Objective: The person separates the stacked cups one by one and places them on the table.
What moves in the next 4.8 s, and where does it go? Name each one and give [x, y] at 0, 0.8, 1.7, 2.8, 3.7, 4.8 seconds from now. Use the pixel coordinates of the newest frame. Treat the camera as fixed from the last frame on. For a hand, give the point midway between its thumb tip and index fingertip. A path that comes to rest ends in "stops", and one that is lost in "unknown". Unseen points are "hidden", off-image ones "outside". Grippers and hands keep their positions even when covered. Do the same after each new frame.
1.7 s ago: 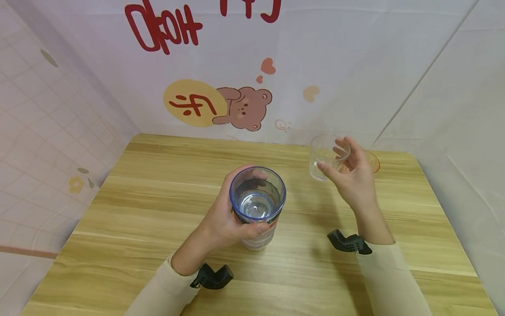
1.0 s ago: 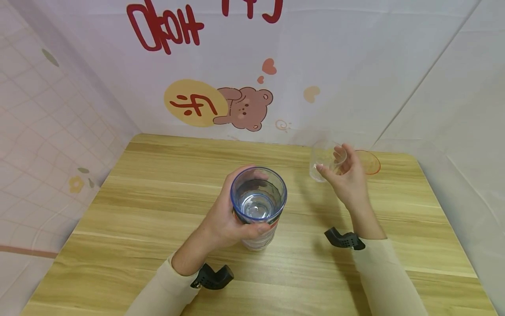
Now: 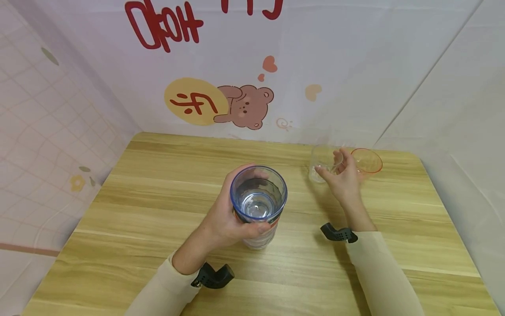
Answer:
left hand: [262, 193] [262, 193] [262, 196] [266, 203] stops
right hand: [331, 157] [333, 159] [339, 162] [342, 161] [341, 160] [324, 170]

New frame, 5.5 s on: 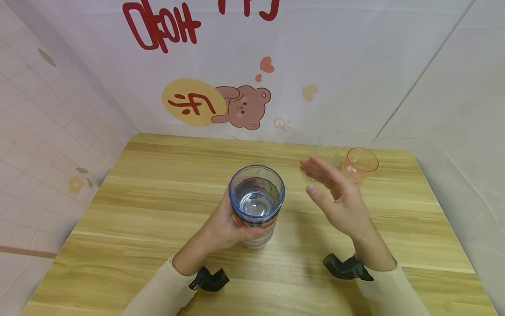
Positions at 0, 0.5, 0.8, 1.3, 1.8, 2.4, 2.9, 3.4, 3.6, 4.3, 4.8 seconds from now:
right hand: [310, 174] [304, 178] [300, 180] [292, 184] [287, 187] [281, 189] [275, 191] [267, 194] [265, 194] [262, 193] [263, 190]

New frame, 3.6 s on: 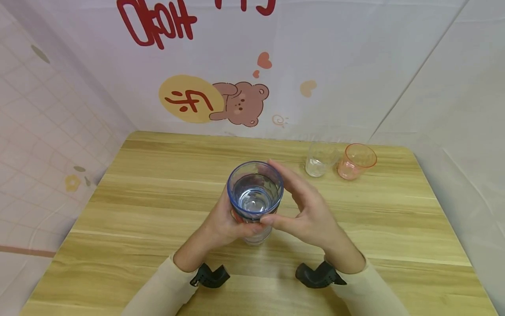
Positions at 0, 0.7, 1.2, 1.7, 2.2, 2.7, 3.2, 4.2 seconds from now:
blue translucent cup: [256, 190] [254, 190] [255, 188] [257, 181] [268, 170] [285, 158] [293, 151] [297, 149]
right hand: [263, 191] [261, 190] [261, 187] [266, 181] [277, 168] [291, 155] [301, 148] [303, 143]

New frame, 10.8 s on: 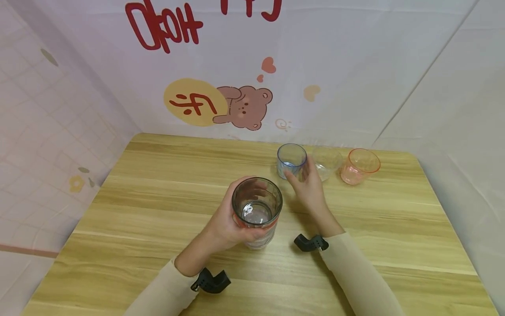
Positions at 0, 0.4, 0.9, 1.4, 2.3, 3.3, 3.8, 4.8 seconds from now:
right hand: [295, 162] [299, 164] [301, 164] [305, 164] [306, 167] [294, 176] [288, 182] [273, 194]

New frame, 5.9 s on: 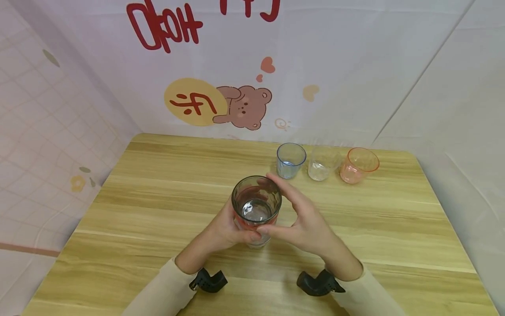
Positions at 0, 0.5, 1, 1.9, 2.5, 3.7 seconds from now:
smoky gray translucent cup: [256, 201] [256, 201] [256, 201] [258, 199] [268, 198] [294, 186]
right hand: [264, 203] [262, 203] [262, 203] [265, 204] [274, 200] [301, 187]

